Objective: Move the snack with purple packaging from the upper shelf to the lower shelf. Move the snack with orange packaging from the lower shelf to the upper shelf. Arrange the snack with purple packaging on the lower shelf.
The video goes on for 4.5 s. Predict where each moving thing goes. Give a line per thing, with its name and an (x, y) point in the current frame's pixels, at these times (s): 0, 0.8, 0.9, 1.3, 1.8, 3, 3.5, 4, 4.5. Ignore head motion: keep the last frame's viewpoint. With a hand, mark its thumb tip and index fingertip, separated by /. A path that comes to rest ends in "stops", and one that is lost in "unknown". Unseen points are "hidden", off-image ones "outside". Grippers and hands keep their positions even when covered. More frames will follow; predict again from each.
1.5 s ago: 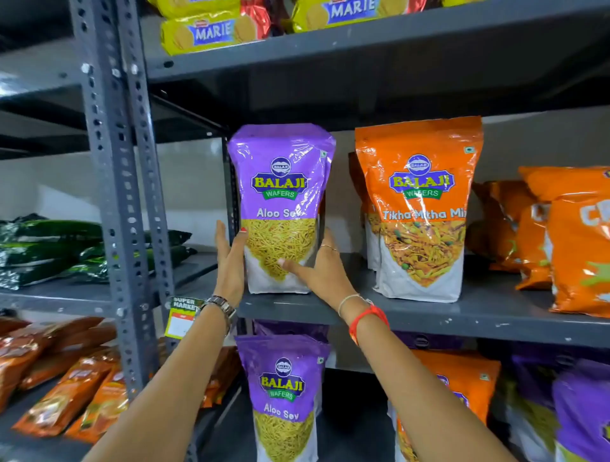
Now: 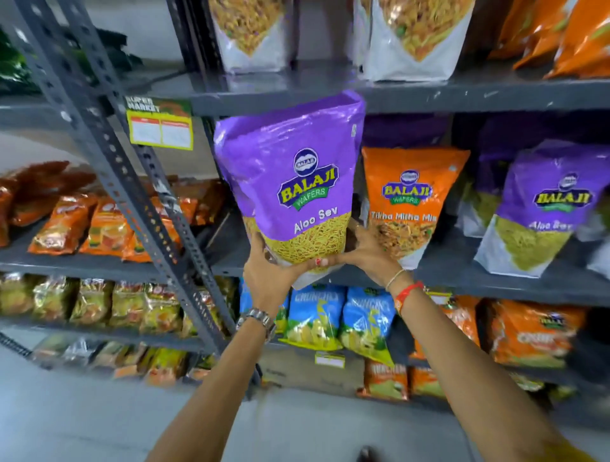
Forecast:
purple Balaji Aloo Sev bag: (295, 191) (322, 200) (323, 199) (322, 200) (322, 200) (322, 200) (322, 200) (322, 200) (322, 206)
orange Balaji Tikha Mitha Mix bag: (407, 205) (407, 205) (407, 205) (406, 199) (401, 217) outside outside outside outside
left hand: (323, 256)/(276, 231) (337, 245)/(299, 233) (337, 244)/(296, 232) (394, 243)/(362, 221) (388, 258)/(366, 244) outside (226, 3)/outside (224, 75)/(176, 46) (310, 239)/(299, 232)
right hand: (319, 262)/(327, 223) (345, 254)/(351, 235) (366, 254)/(372, 242) (393, 248)/(432, 232) (396, 275)/(416, 256) (253, 8)/(285, 3) (242, 27)/(271, 24) (313, 108)/(324, 92) (338, 215)/(345, 213)

